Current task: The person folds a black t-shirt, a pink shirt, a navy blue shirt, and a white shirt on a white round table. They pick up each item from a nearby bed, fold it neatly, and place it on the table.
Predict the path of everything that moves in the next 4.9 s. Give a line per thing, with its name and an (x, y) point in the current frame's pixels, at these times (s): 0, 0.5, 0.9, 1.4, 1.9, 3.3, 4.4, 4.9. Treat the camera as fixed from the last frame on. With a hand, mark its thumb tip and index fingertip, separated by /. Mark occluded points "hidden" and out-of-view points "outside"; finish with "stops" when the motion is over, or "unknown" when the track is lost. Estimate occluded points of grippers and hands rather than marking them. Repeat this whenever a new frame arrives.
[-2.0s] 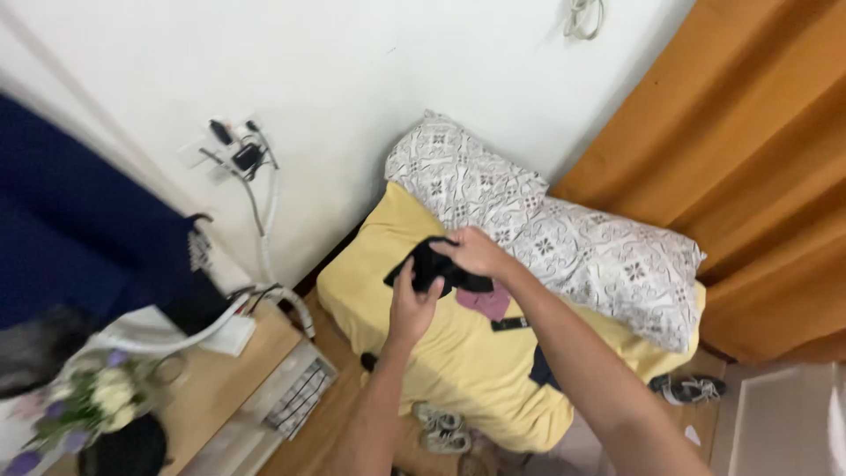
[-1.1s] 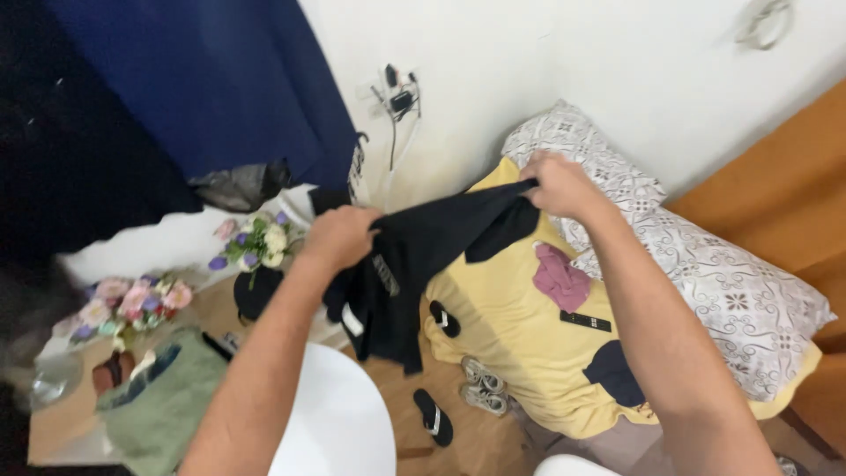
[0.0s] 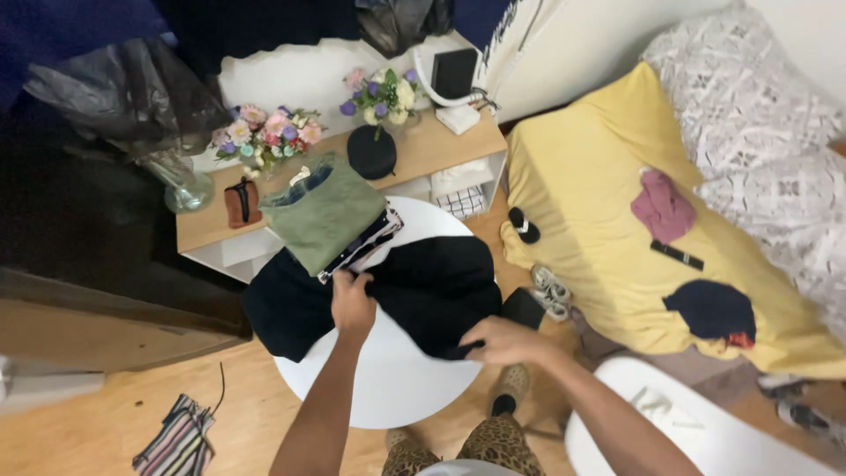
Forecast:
black t-shirt: (434, 291) (422, 311) (420, 319) (425, 308) (432, 296) (412, 323) (424, 323) (401, 310)
left hand: (365, 298)/(369, 278) (357, 333)/(366, 320) (373, 338)/(368, 316) (365, 300)/(360, 275) (395, 354)/(375, 349) (367, 415)/(366, 364) (374, 364)/(368, 367) (366, 347)/(349, 322)
right hand: (469, 358)/(460, 347) (416, 383)/(410, 373) (431, 300)/(417, 280) (459, 290)/(457, 259) (370, 300)/(362, 277) (390, 285)/(388, 260) (408, 296)/(394, 275) (428, 285)/(420, 258)

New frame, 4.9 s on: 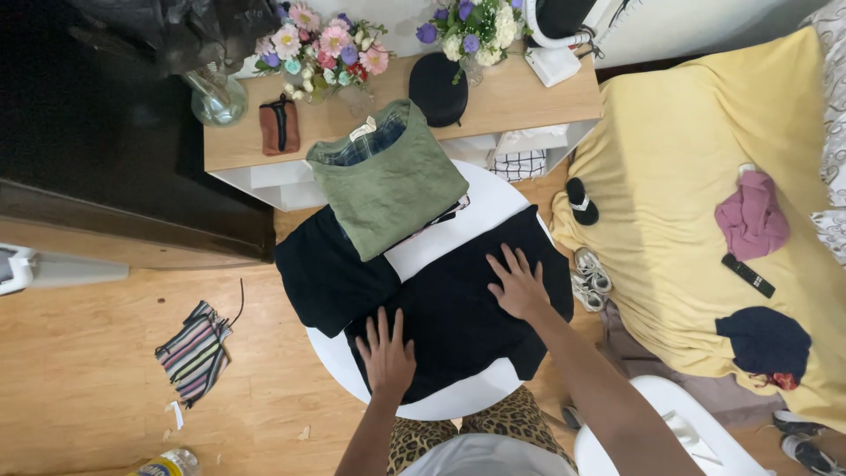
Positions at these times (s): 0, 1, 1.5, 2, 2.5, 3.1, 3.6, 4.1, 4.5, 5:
black t-shirt: (456, 311) (451, 319) (445, 322) (450, 326) (449, 331) (445, 321) (460, 302) (455, 312) (459, 312) (479, 317)
left hand: (412, 343)/(398, 312) (364, 332)/(358, 323) (379, 341)/(374, 326) (360, 357)/(347, 326) (359, 348)/(346, 333) (384, 366)/(366, 340) (482, 328)/(479, 301) (506, 327)/(506, 301) (513, 309)/(510, 302) (478, 267)/(458, 252)
right hand: (491, 288)/(489, 255) (465, 321)/(453, 304) (459, 320)/(454, 310) (474, 323)/(460, 305) (480, 283)/(464, 259) (532, 265)/(542, 257) (537, 298)/(545, 296) (545, 302)/(542, 298) (547, 293)/(543, 281) (525, 259)/(511, 239)

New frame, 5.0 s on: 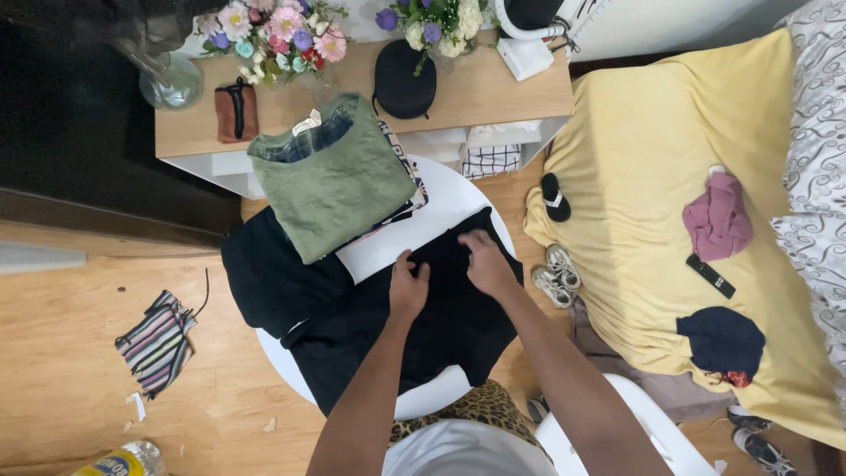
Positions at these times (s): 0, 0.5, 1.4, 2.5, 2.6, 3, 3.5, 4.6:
black t-shirt: (423, 317) (416, 306) (406, 312) (397, 296) (398, 297) (400, 298) (399, 314) (393, 322)
left hand: (426, 266)/(407, 250) (405, 323)/(395, 301) (380, 389)/(378, 381) (296, 360)/(298, 343) (292, 360)/(292, 344) (356, 342)/(349, 326) (419, 313)/(413, 295) (445, 294)/(431, 278)
right hand: (472, 259)/(460, 238) (507, 291)/(531, 264) (509, 314)/(502, 302) (467, 282)/(463, 263) (473, 288)/(466, 267) (497, 300)/(485, 276) (466, 273)/(463, 249) (481, 283)/(481, 271)

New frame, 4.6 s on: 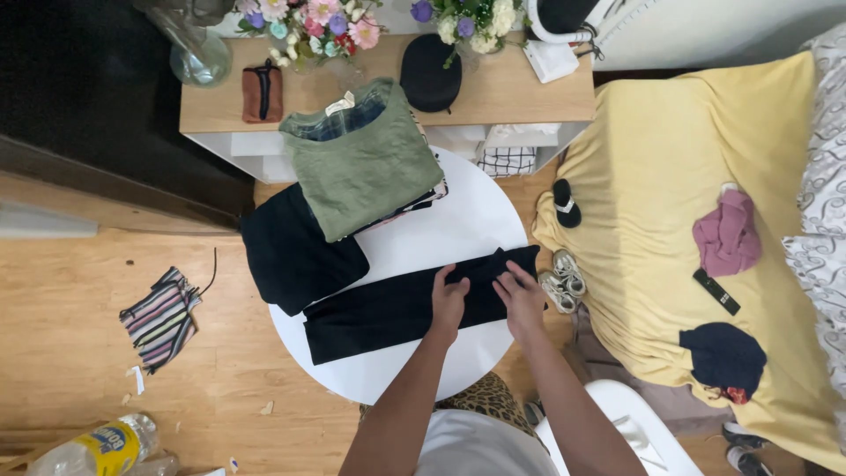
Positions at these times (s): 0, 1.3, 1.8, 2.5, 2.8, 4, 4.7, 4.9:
black t-shirt: (416, 307) (443, 285) (449, 282) (426, 321) (418, 326) (442, 293) (427, 328) (416, 355)
left hand: (470, 283)/(457, 267) (394, 324)/(382, 291) (370, 341)/(359, 326) (358, 398)/(366, 379) (342, 401)/(348, 368) (375, 356)/(403, 330) (383, 384)/(397, 373) (392, 368)/(394, 366)
right hand: (507, 274)/(507, 262) (502, 293)/(507, 269) (431, 356)/(439, 348) (394, 417)/(415, 405) (382, 426)/(386, 414) (407, 385)/(416, 349) (424, 410)/(421, 391) (434, 391)/(427, 383)

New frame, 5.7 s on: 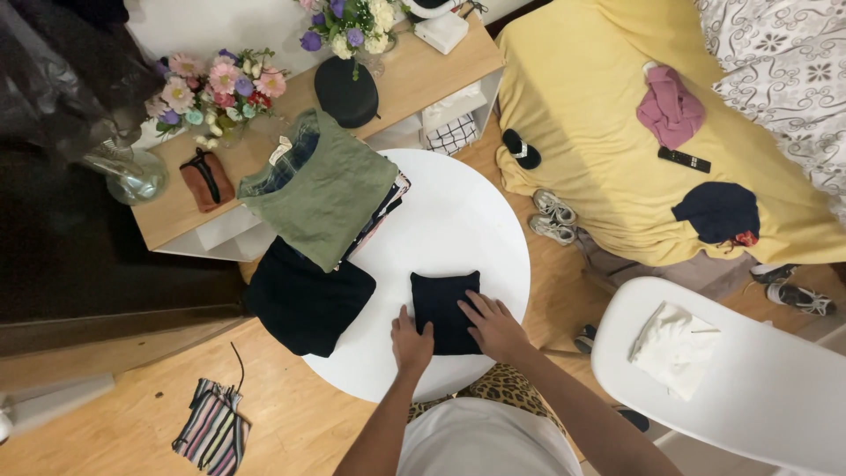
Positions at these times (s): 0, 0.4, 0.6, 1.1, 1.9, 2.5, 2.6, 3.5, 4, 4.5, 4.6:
black t-shirt: (446, 312) (448, 307) (452, 305) (443, 282) (310, 303) (316, 282) (315, 283) (294, 279) stops
left hand: (431, 324)/(404, 304) (443, 319)/(436, 313) (449, 318)/(440, 300) (464, 329)/(472, 301) (254, 331)/(267, 312) (282, 308)/(237, 294) (280, 318)/(236, 301) (328, 300)/(326, 296) (544, 281)/(540, 270) (699, 260)/(692, 246) (699, 251)/(691, 239)
right hand: (471, 331)/(461, 302) (470, 325)/(462, 295) (463, 313)/(468, 286) (462, 261)/(451, 264) (307, 284)/(294, 281) (325, 292)/(344, 273) (326, 295)/(342, 274) (409, 274)/(407, 258) (606, 258)/(611, 239) (726, 257)/(736, 238) (723, 251)/(733, 233)

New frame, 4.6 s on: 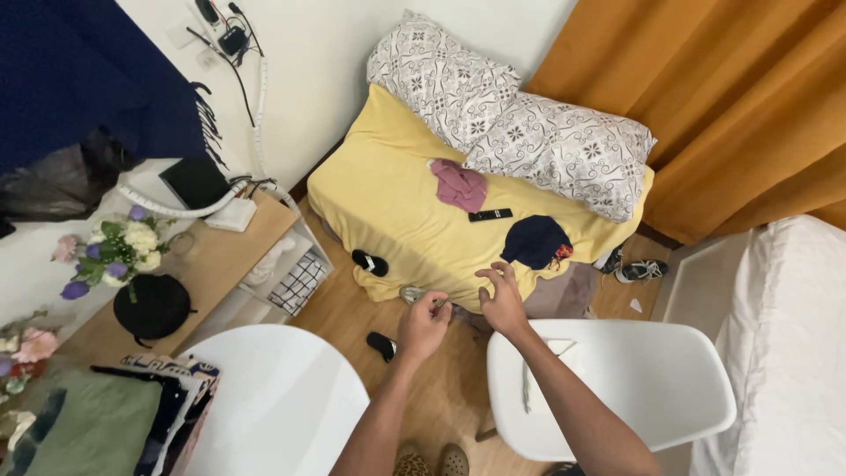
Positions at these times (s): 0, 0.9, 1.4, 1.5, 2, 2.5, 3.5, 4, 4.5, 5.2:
pink shirt: (459, 185) (459, 185) (459, 185) (459, 185) (449, 172) (447, 182) (343, 188) (274, 169) (138, 281) outside
left hand: (449, 305)/(444, 297) (443, 198)/(439, 196) (448, 190)/(447, 190) (447, 190)/(446, 190) (450, 202)/(450, 202) (437, 195)/(433, 196) (270, 165)/(267, 150) (153, 153)/(153, 115) outside/(11, 302) outside/(70, 433)
right hand: (482, 290)/(480, 273) (468, 198)/(471, 175) (470, 203)/(476, 187) (468, 206)/(474, 192) (467, 189)/(464, 191) (459, 185)/(456, 183) (381, 138)/(377, 130) (360, 163)/(331, 108) (260, 190)/(223, 171) (227, 445)/(196, 386)

